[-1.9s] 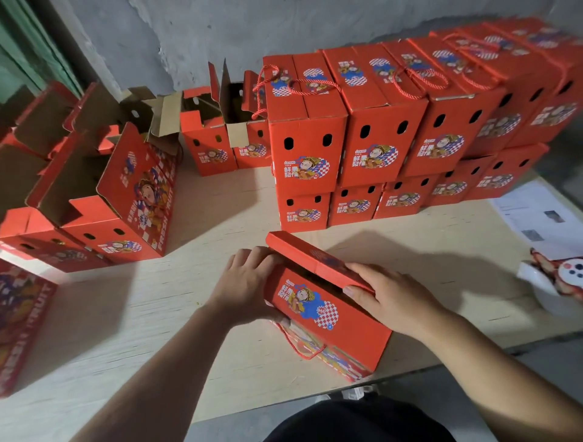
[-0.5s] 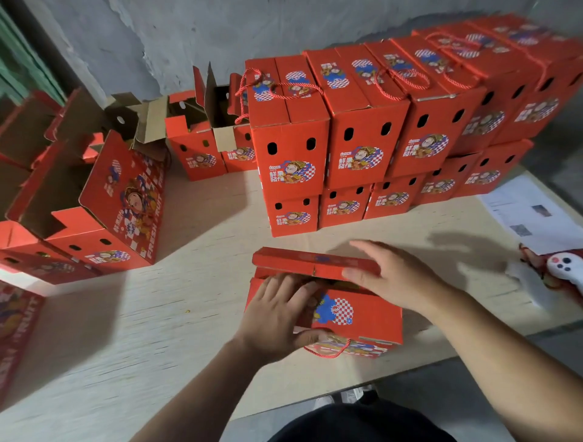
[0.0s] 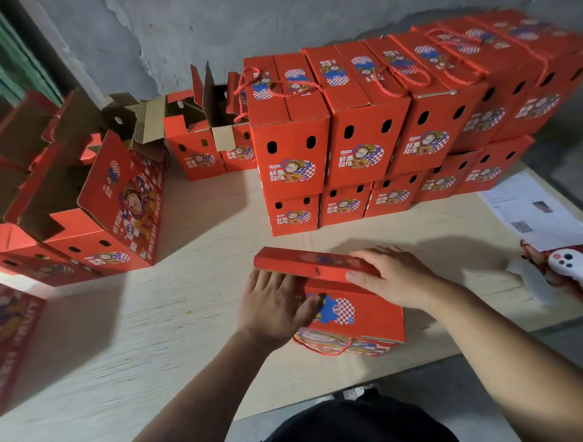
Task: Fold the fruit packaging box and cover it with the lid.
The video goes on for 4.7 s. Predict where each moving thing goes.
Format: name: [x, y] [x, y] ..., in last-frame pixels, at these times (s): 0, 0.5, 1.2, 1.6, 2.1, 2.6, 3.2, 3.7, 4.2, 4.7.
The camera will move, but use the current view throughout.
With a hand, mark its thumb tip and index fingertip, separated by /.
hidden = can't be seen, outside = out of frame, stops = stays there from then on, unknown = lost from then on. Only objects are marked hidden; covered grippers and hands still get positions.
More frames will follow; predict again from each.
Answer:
red fruit gift box with rope handles: [332, 303] [331, 304] [327, 304] [327, 305] [328, 304] [329, 302] [329, 306] [326, 302] [341, 283] [373, 281]
left hand: [321, 299]/[302, 265] [300, 270]/[275, 244] [303, 273]/[296, 235] [311, 291]/[298, 240] [295, 275]/[285, 256] [322, 316]/[298, 277] [294, 270]/[294, 263] [303, 280]/[291, 266] [336, 291]/[320, 260] [340, 292]/[335, 234]
right hand: [349, 273]/[348, 252] [349, 271]/[348, 247] [345, 279]/[347, 247] [342, 289]/[347, 248] [350, 275]/[364, 241] [326, 335]/[341, 281] [347, 334]/[357, 288] [349, 326]/[357, 268] [356, 283]/[370, 247] [399, 251]/[388, 229]

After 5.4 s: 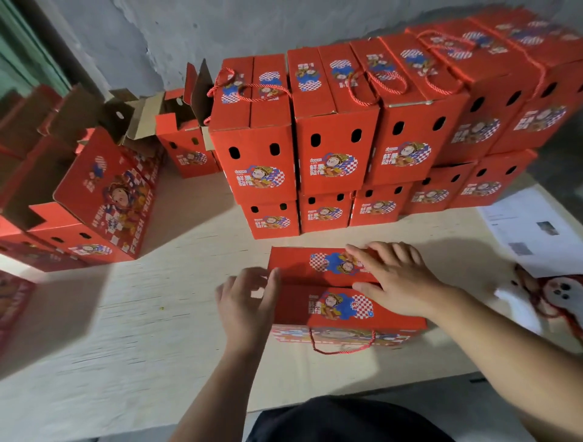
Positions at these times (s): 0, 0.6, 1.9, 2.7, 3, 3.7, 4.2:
red fruit gift box with rope handles: [342, 294] [343, 296] [328, 290] [332, 287] [327, 287] [299, 298] [203, 288]
left hand: [275, 269]/[266, 275] [305, 268]/[279, 235] [288, 245]/[290, 242] [302, 287]/[305, 278] [305, 252]/[309, 245] [207, 248]/[214, 244] [153, 271]/[164, 273]
right hand: [355, 281]/[352, 241] [355, 270]/[356, 243] [324, 282]/[313, 268] [357, 283]/[360, 268] [341, 275]/[330, 258] [243, 180]/[246, 207] [82, 161]/[58, 189]

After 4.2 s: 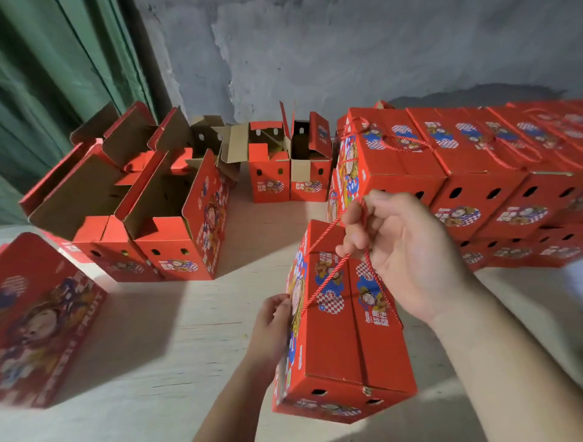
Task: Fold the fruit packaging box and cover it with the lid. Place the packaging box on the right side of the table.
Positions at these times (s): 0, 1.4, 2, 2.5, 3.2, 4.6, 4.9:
red fruit gift box with rope handles: [342, 324] [311, 223] [311, 223] [311, 223] hidden hidden hidden
left hand: [286, 300]/[292, 302] [308, 242]/[318, 243] [293, 285]/[299, 267] outside outside outside [569, 111]/[565, 107]
right hand: [365, 200]/[344, 223] [323, 239]/[319, 223] [298, 290]/[285, 265] outside outside outside [573, 115]/[574, 103]

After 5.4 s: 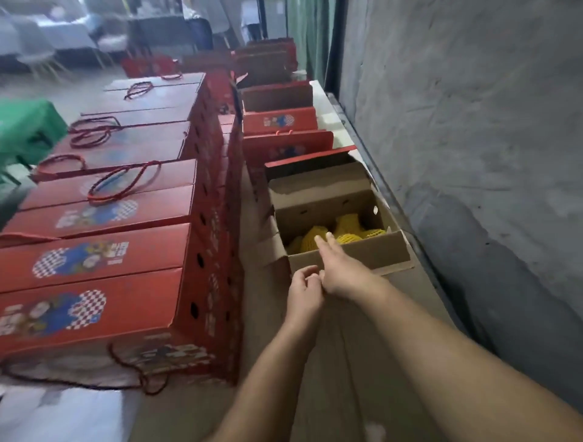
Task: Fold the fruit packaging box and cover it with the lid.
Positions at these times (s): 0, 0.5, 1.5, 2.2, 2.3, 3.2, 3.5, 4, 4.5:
red fruit gift box with rope handles: [335, 228] [360, 271] [324, 376] outside outside outside outside outside outside
left hand: [319, 273]/[318, 266] [322, 279]/[322, 265] [280, 389]/[297, 375] outside outside outside outside outside outside
right hand: [319, 273]/[319, 236] [382, 330]/[369, 320] [357, 417]/[366, 396] outside outside outside outside outside outside/[7, 225]

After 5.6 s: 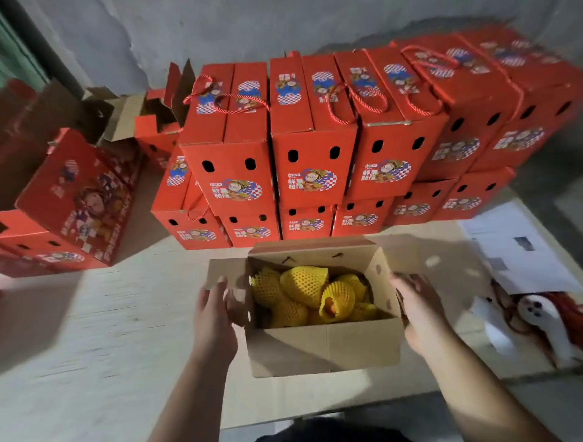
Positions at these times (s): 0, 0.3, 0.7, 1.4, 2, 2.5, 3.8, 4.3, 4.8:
left hand: [223, 280]/[228, 279] [192, 277]/[186, 259] [264, 278]/[265, 259] [261, 269]/[246, 256] [239, 271]/[264, 273] [284, 277]/[263, 251] [318, 332]/[293, 273] [315, 341]/[288, 289] [319, 331]/[297, 269]
right hand: [392, 272]/[396, 271] [424, 267]/[443, 241] [407, 296]/[425, 250] [358, 278]/[383, 228] [387, 259]/[363, 257] [403, 311]/[379, 277] [337, 331]/[365, 264] [337, 340]/[366, 262] [330, 331]/[357, 257]

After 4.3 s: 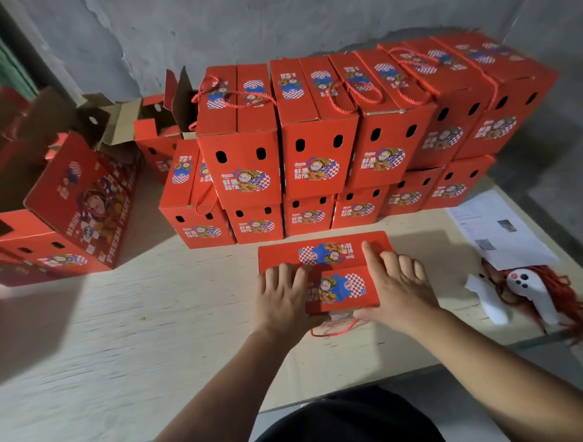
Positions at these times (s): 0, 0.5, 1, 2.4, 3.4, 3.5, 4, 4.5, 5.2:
red fruit gift box with rope handles: [328, 280] [326, 277] [331, 280] [355, 298] [360, 304] stops
left hand: [330, 318]/[301, 271] [334, 306]/[309, 251] [300, 261]/[282, 240] [313, 296]/[330, 242] [330, 329]/[312, 275] [335, 331]/[311, 277] [320, 280]/[307, 246] [336, 306]/[314, 270] [338, 294]/[310, 280]
right hand: [351, 316]/[372, 241] [344, 306]/[364, 237] [360, 271]/[362, 247] [351, 242]/[342, 238] [353, 283]/[344, 248] [349, 282]/[343, 248] [340, 298]/[345, 248] [381, 272]/[380, 249] [373, 281]/[377, 260]

